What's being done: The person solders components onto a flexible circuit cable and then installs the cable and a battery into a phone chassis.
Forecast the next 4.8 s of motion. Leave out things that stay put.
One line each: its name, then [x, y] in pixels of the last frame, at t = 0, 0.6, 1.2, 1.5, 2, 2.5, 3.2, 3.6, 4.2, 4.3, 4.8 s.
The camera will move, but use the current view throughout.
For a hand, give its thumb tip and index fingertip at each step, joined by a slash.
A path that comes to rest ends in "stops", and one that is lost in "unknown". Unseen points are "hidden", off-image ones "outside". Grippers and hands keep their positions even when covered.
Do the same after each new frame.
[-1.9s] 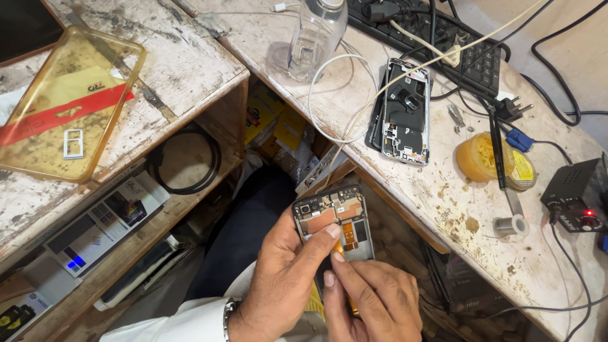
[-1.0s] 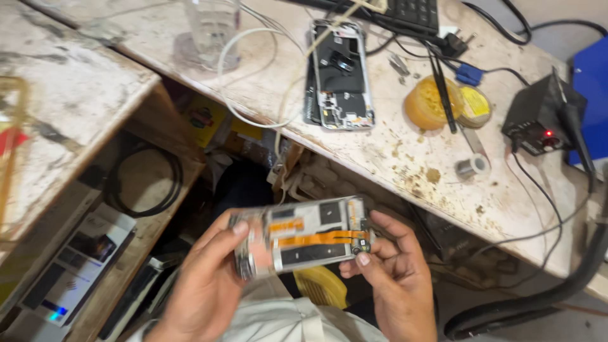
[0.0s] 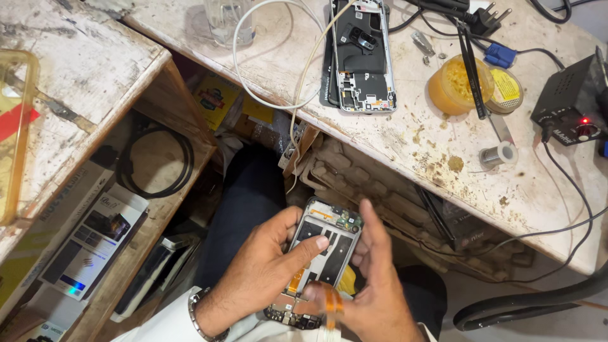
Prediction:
orange flex cable: [332, 304] [322, 266] [317, 266] [311, 271] [319, 262] [322, 262] [323, 261] [326, 261] [324, 261] [322, 264] [320, 265]
left hand: [324, 240]/[325, 232] [328, 256]/[324, 243] [311, 238]/[320, 234] [312, 238]/[318, 234] [324, 253]/[325, 239] [320, 244]/[324, 239] [325, 251]/[326, 237] [328, 254]/[326, 242] [318, 239]/[323, 238] [318, 239]/[322, 237] [311, 249]/[306, 187]
right hand: [307, 293]/[367, 202] [342, 248]/[358, 197] [336, 251]/[341, 239] [334, 262]/[337, 252] [340, 248]/[351, 223] [343, 253]/[346, 246] [343, 244]/[352, 240] [354, 240]/[360, 212] [348, 239]/[351, 225] [343, 245]/[348, 231] [345, 255]/[350, 248]

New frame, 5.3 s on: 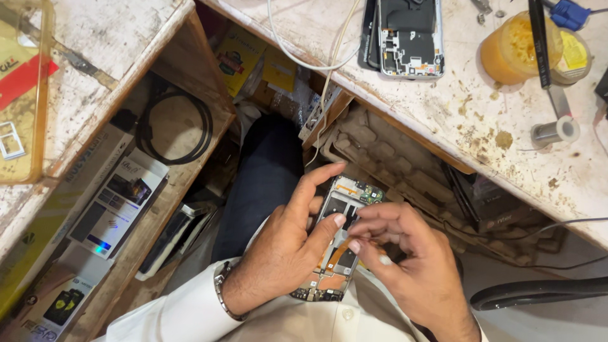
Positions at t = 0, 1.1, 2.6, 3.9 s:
opened phone chassis: [337, 241] [341, 241] [348, 236] [354, 240]
orange flex cable: [340, 252] [339, 255] [355, 225] [365, 217]
left hand: [339, 220]/[338, 164] [339, 223]/[342, 168] [345, 222]/[345, 170] [359, 223]/[350, 171]
right hand: [356, 246]/[364, 216] [353, 250]/[362, 237] [360, 227]/[391, 181] [381, 210]/[384, 188]

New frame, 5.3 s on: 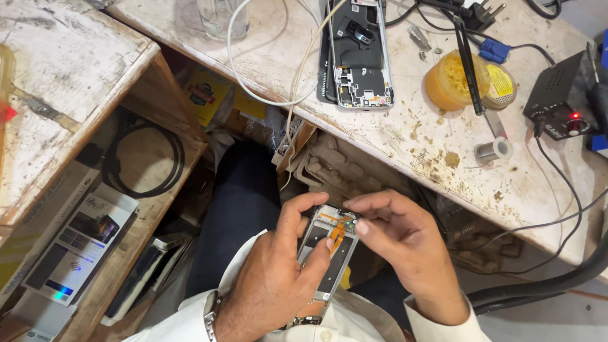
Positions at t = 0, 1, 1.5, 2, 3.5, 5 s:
opened phone chassis: [325, 261] [319, 271] [324, 268] [293, 252] outside hidden
orange flex cable: [335, 237] [335, 251] [327, 258] [293, 244] hidden hidden
left hand: [326, 247]/[317, 195] [337, 233]/[328, 226] [338, 227]/[326, 228] [286, 196]/[284, 199] unknown
right hand: [359, 228]/[354, 210] [351, 226]/[366, 204] [366, 219]/[364, 205] [304, 277]/[301, 238] outside/[332, 304] unknown

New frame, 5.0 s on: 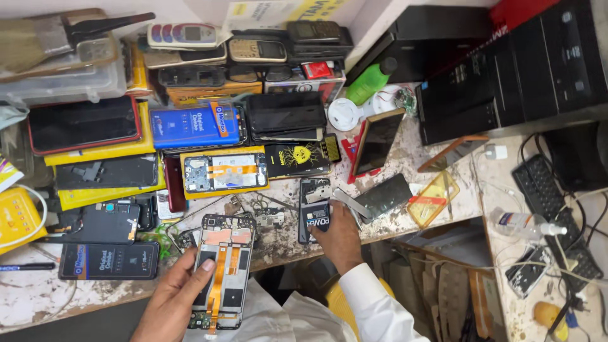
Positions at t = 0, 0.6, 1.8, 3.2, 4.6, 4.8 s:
opened phone chassis: [221, 272] [242, 265] [261, 268] [298, 262] [308, 275] [311, 276]
orange flex cable: [218, 285] [239, 278] [266, 281] [320, 314] [319, 337] [317, 340]
black POWER battery: [317, 217] [334, 215] [366, 209] [302, 269] [311, 285] [313, 286]
left hand: [209, 265]/[220, 250] [228, 260]/[237, 243] [240, 266]/[242, 233] [285, 270]/[287, 237] [297, 293]/[301, 256] [300, 298]/[302, 262]
right hand: [311, 229]/[331, 202] [341, 212]/[338, 213] [375, 211]/[376, 193] [318, 256]/[319, 231] [331, 242]/[327, 235] [331, 243]/[329, 239]

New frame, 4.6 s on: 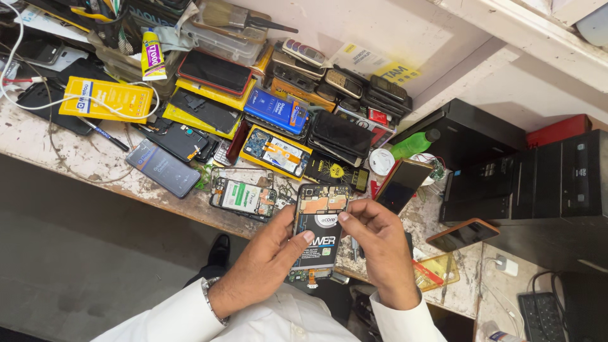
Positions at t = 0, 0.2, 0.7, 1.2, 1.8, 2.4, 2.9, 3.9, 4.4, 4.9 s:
opened phone chassis: [318, 233] [320, 234] [319, 232] [316, 235] [299, 209] [262, 240] [254, 264] [233, 256] [224, 249] [98, 256]
orange flex cable: [312, 277] [311, 277] [310, 279] [307, 281] [315, 253] [310, 228] [290, 234] hidden hidden hidden
black POWER battery: [317, 241] [319, 242] [318, 242] [315, 242] [302, 215] [269, 237] [262, 263] [233, 260] [227, 252] [99, 253]
left hand: [309, 236]/[320, 213] [311, 238]/[320, 217] [309, 236]/[315, 216] [307, 237]/[314, 215] [294, 212]/[295, 188] [227, 224]/[240, 206] [268, 250]/[259, 233] [254, 234]/[241, 225] [241, 223]/[228, 223] [95, 209]/[102, 219]
right hand: [343, 217]/[341, 213] [343, 217]/[342, 216] [343, 215]/[338, 214] [339, 215]/[336, 212] [343, 216]/[329, 208] [312, 238]/[313, 210] [293, 239]/[291, 221] [272, 235]/[267, 222] [279, 225]/[276, 210] [232, 202]/[231, 193]

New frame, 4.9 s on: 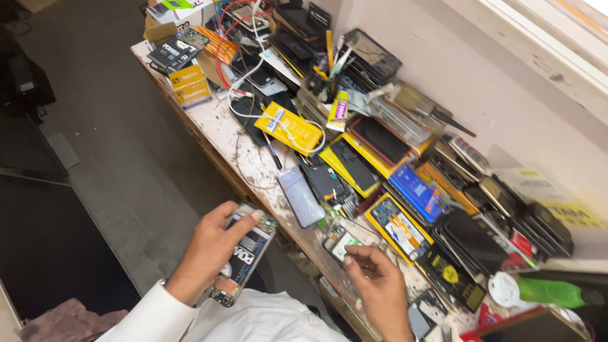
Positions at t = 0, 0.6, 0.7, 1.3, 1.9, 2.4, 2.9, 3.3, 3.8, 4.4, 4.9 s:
opened phone chassis: [241, 254] [180, 204] [170, 193] [177, 143] [182, 113] [187, 108] [193, 106] [195, 107] stops
black POWER battery: [243, 252] [182, 204] [172, 192] [180, 144] [177, 115] [183, 103] [188, 102] [190, 102] stops
white charging cable: [283, 130] [283, 151] [279, 152] [275, 149] [240, 105] [225, 70] [213, 57] [215, 57] [215, 57] [208, 58] [206, 60]
left hand: [259, 216]/[255, 224] [201, 172]/[198, 184] [192, 163]/[192, 172] [201, 122]/[201, 129] [193, 109]/[202, 107] [191, 112]/[195, 105] [198, 108]/[197, 104] [202, 109]/[195, 106] [204, 110]/[200, 105] stops
right hand: [348, 261]/[349, 251] [316, 167]/[320, 164] [319, 166]/[325, 162] [325, 164]/[335, 157] [289, 139]/[291, 132] [249, 131]/[248, 121] [229, 118]/[230, 108] [226, 118]/[225, 105] [224, 119]/[222, 102] [223, 118]/[223, 105] [221, 120]/[221, 108]

